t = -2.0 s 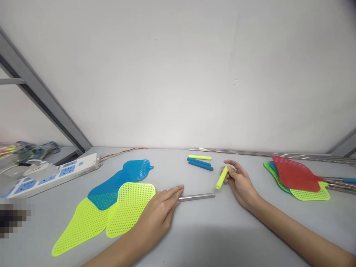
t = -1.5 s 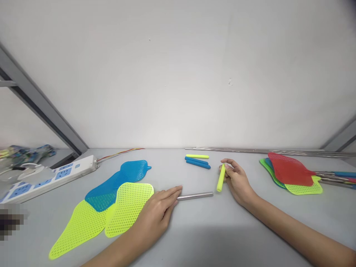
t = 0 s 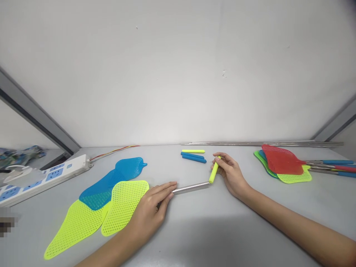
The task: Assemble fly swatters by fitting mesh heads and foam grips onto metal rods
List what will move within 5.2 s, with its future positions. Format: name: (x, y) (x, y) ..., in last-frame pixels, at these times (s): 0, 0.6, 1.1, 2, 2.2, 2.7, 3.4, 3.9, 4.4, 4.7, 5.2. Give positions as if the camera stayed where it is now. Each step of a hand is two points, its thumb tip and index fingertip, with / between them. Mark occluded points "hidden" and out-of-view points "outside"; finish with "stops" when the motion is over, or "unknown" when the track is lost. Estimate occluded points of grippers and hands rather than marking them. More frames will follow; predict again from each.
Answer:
yellow-green foam grip: (214, 171) (213, 171) (207, 166) (219, 194) (219, 195) (217, 192) (224, 201) (225, 207) (221, 206) (214, 207) (211, 220)
short metal rod: (188, 188) (188, 187) (178, 180) (187, 195) (188, 196) (187, 195) (192, 201) (196, 207) (192, 205) (185, 204) (186, 218)
yellow-green mesh swatter head: (126, 205) (125, 205) (118, 212) (129, 200) (129, 200) (127, 200) (132, 201) (135, 207) (132, 204) (128, 197) (123, 217)
left hand: (172, 197)/(179, 186) (172, 195)/(178, 186) (168, 190)/(171, 181) (172, 202)/(183, 192) (172, 204)/(184, 192) (169, 203)/(182, 191) (172, 209)/(188, 198) (176, 215)/(193, 205) (180, 213)/(191, 201) (180, 209)/(185, 197) (182, 221)/(180, 224)
right hand: (219, 158)/(216, 156) (220, 157)/(215, 156) (230, 152)/(216, 157) (224, 150)/(203, 153) (221, 152)/(199, 157) (217, 168)/(192, 182) (215, 186)/(209, 225) (206, 192)/(204, 232) (211, 193)/(190, 196) (208, 203)/(200, 211) (199, 215)/(201, 234)

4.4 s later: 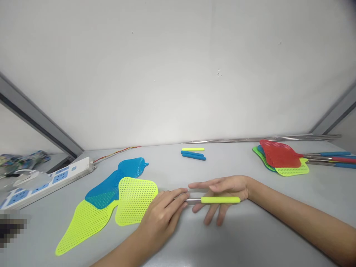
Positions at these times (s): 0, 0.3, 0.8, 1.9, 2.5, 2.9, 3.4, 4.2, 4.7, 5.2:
yellow-green foam grip: (220, 200) (214, 201) (211, 213) (209, 229) (207, 216) (201, 205) (201, 209) (200, 213) (198, 216) (195, 223)
short metal rod: (192, 200) (186, 199) (187, 213) (188, 227) (183, 215) (183, 210) (185, 214) (184, 217) (185, 219) (185, 225)
yellow-green mesh swatter head: (136, 200) (132, 195) (127, 213) (123, 226) (126, 212) (126, 225) (124, 228) (123, 229) stops
left hand: (181, 208)/(191, 196) (181, 204)/(186, 193) (183, 216)/(182, 218) (186, 229)/(181, 237) (184, 219)/(180, 222) (181, 213)/(177, 221) (182, 220)/(177, 225) (182, 222)/(178, 231) (180, 224)/(177, 231) (183, 229)/(178, 236)
right hand: (210, 188)/(190, 192) (208, 197)/(200, 205) (199, 209)/(202, 226) (201, 222)/(202, 243) (200, 210)/(198, 231) (208, 208)/(203, 216) (207, 209)/(202, 218) (207, 212)/(203, 222) (204, 216)/(204, 227) (200, 221)/(202, 235)

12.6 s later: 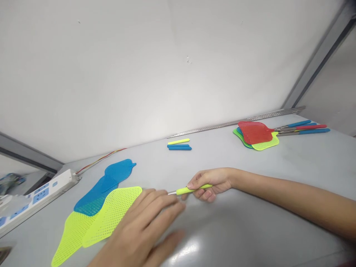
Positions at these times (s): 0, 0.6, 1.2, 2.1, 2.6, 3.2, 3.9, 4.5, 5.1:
yellow-green foam grip: (193, 189) (184, 196) (191, 215) (196, 207) (195, 180) (197, 185) (196, 184) (204, 171) (220, 150)
short metal rod: (172, 193) (171, 200) (178, 218) (173, 210) (169, 168) (163, 181) (164, 180) (170, 172) (191, 162)
yellow-green mesh swatter head: (113, 214) (118, 221) (120, 233) (115, 216) (138, 155) (131, 174) (132, 173) (137, 173) (154, 185)
left hand: (167, 228)/(172, 208) (171, 204)/(169, 212) (177, 223)/(174, 230) (172, 214)/(169, 217) (142, 185)/(138, 166) (120, 172)/(126, 175) (126, 172)/(127, 178) (130, 172)/(138, 169) (148, 188)/(156, 176)
right hand: (191, 190)/(186, 200) (189, 194)/(185, 205) (192, 211)/(196, 226) (188, 203)/(188, 217) (189, 177)/(184, 184) (188, 182)/(184, 192) (189, 181)/(185, 192) (193, 168)/(188, 181) (199, 156)/(199, 166)

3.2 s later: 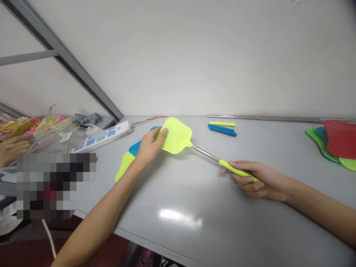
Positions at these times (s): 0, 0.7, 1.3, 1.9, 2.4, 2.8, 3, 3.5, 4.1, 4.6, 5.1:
yellow-green foam grip: (238, 171) (238, 170) (254, 161) (300, 142) outside outside outside outside outside outside outside
short metal rod: (206, 154) (208, 153) (215, 147) (244, 146) (335, 136) outside outside outside outside outside outside
yellow-green mesh swatter head: (175, 136) (177, 135) (182, 137) (194, 153) (248, 148) (332, 132) (347, 132) (343, 130) (346, 133) stops
left hand: (167, 131)/(168, 136) (171, 133)/(169, 139) (176, 134)/(179, 134) (190, 154)/(198, 147) (248, 147)/(254, 142) (342, 130)/(344, 124) outside outside/(354, 128) (337, 124)/(329, 124) (327, 120)/(318, 122) (305, 118)/(298, 116)
right hand: (232, 165)/(224, 173) (234, 164)/(226, 172) (242, 152)/(233, 163) (254, 142)/(252, 153) unknown

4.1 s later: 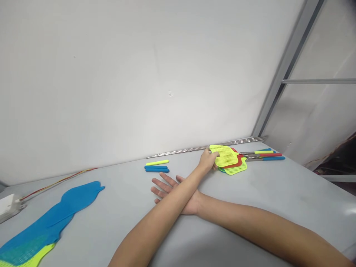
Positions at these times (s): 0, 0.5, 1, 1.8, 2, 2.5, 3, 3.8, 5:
long metal rod: hidden hidden hidden (210, 147) (210, 147) (213, 146) (210, 146) (207, 146) (236, 143)
left hand: (218, 152)/(217, 152) (214, 151)/(213, 152) (207, 151)/(204, 149) (201, 156)/(198, 151) (201, 156)/(198, 151) (198, 154)/(195, 150) unknown
right hand: (176, 176)/(162, 174) (175, 177)/(163, 174) (176, 176)/(162, 174) (176, 174)/(164, 172) (176, 174)/(164, 172) (174, 175)/(165, 173) (174, 177)/(173, 180) (174, 173)/(164, 175) (174, 176)/(160, 177)

